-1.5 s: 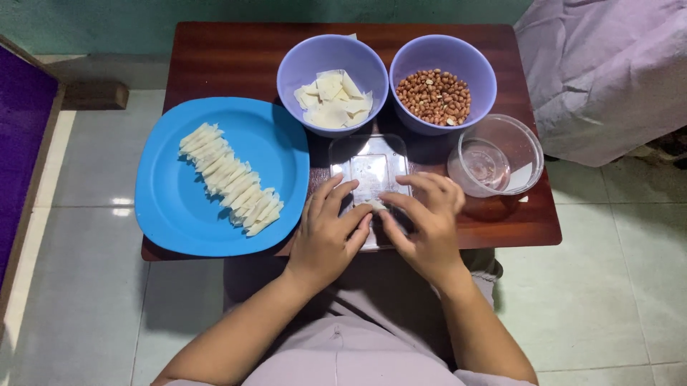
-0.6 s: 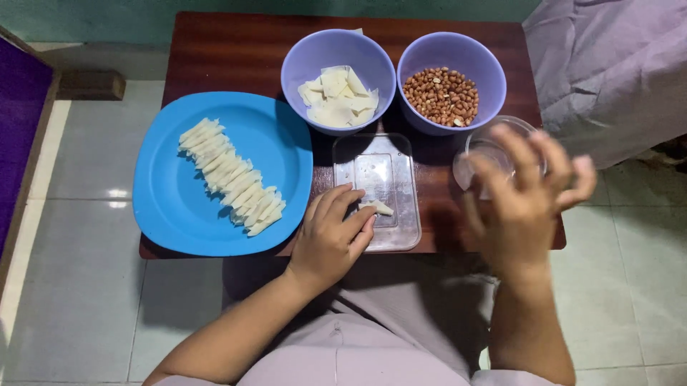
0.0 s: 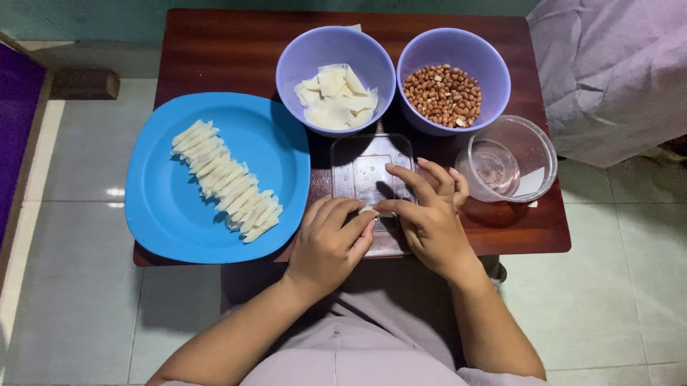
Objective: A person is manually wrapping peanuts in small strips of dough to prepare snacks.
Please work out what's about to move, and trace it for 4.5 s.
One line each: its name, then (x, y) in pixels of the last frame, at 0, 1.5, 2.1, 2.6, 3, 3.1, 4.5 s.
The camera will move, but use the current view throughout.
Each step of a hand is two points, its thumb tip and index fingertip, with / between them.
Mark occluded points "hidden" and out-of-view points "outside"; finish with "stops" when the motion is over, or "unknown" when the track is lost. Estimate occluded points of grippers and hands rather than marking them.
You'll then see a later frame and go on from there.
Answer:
right hand: (400, 203)/(379, 208) (380, 224)/(379, 210) (378, 220)/(382, 213) stops

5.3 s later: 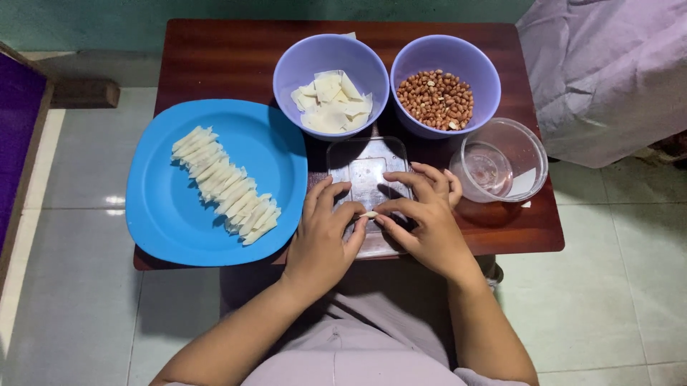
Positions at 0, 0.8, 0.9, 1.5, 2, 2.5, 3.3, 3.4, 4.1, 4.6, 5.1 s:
rolled dough wrapper: (369, 214) (371, 216) (368, 218) (365, 219) (367, 218) (367, 218) (317, 242) (294, 238) (169, 129) (176, 135) (181, 137)
left hand: (364, 220)/(361, 213) (369, 221)/(366, 215) (371, 221)/(365, 217) (373, 223)/(367, 220) (371, 222)/(366, 218) (375, 226)/(369, 210) (296, 252)/(298, 244) (271, 251)/(270, 241) (139, 143)/(136, 137) (146, 142)/(143, 137) (184, 120)/(177, 110)
right hand: (376, 217)/(377, 211) (373, 222)/(375, 205) (373, 223)/(375, 208) (378, 223)/(375, 216) (378, 217)/(377, 213) (374, 220)/(373, 216) (308, 250)/(301, 244) (284, 248)/(275, 240) (162, 129)/(157, 120) (170, 133)/(167, 132) (286, 82)/(286, 67)

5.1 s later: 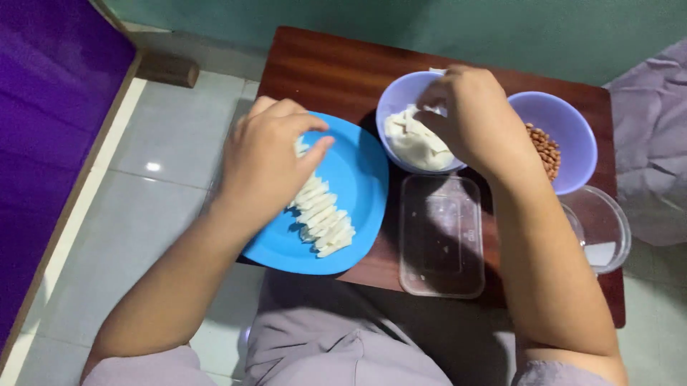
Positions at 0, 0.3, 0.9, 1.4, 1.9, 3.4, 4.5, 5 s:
square dough wrapper: hidden hidden (458, 144) (464, 265) (468, 277) (478, 261) (478, 261) (465, 269)
left hand: (325, 139)/(319, 128) (410, 135)/(403, 123) (443, 145)/(442, 144) (455, 272)/(458, 267) (454, 282)/(462, 274) (558, 148)/(551, 157) (596, 159)/(595, 154) (457, 288)/(463, 270)
right hand: (422, 119)/(426, 105) (436, 148)/(437, 142) (474, 148)/(467, 140) (475, 272)/(468, 268) (476, 280)/(473, 276) (605, 187)/(601, 173) (604, 172)/(623, 168) (470, 282)/(473, 277)

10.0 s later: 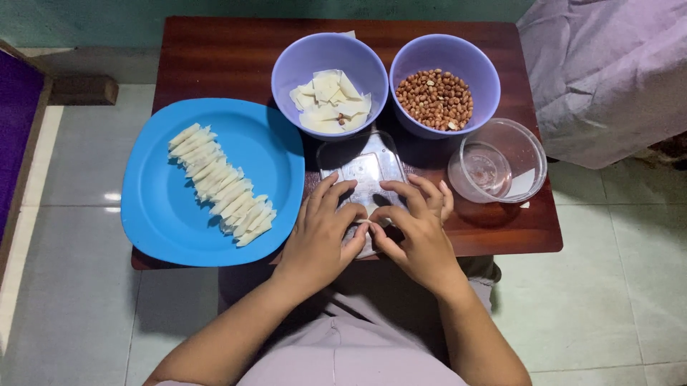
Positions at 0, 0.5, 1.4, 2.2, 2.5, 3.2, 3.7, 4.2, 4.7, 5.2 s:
square dough wrapper: (365, 220) (365, 216) (365, 217) (369, 213) (370, 213) (378, 210) (377, 209) (368, 212) (367, 211) (372, 209)
left hand: (363, 227)/(359, 219) (362, 223)/(359, 212) (364, 224)/(366, 210) (363, 221)/(364, 211) (362, 222)/(365, 210) (366, 227)/(370, 212) stops
right hand: (371, 226)/(375, 221) (372, 223)/(375, 218) (371, 224)/(372, 217) (371, 221)/(374, 214) (371, 219)/(376, 215) (492, 179)/(477, 164) (470, 168)/(481, 176) (395, 218)/(371, 205) (396, 218)/(374, 210) (396, 218)/(382, 212)

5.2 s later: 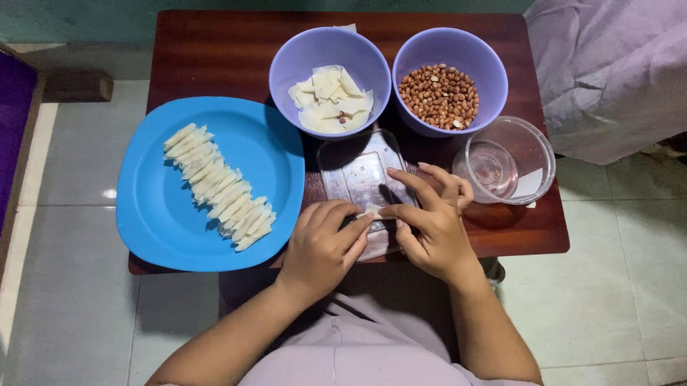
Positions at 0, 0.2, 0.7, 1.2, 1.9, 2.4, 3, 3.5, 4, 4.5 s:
right hand: (398, 222)/(382, 216) (397, 221)/(383, 213) (391, 229)/(373, 214) (376, 226)/(375, 214) (373, 225)/(378, 217) (375, 224)/(379, 218) (376, 217)/(374, 212) stops

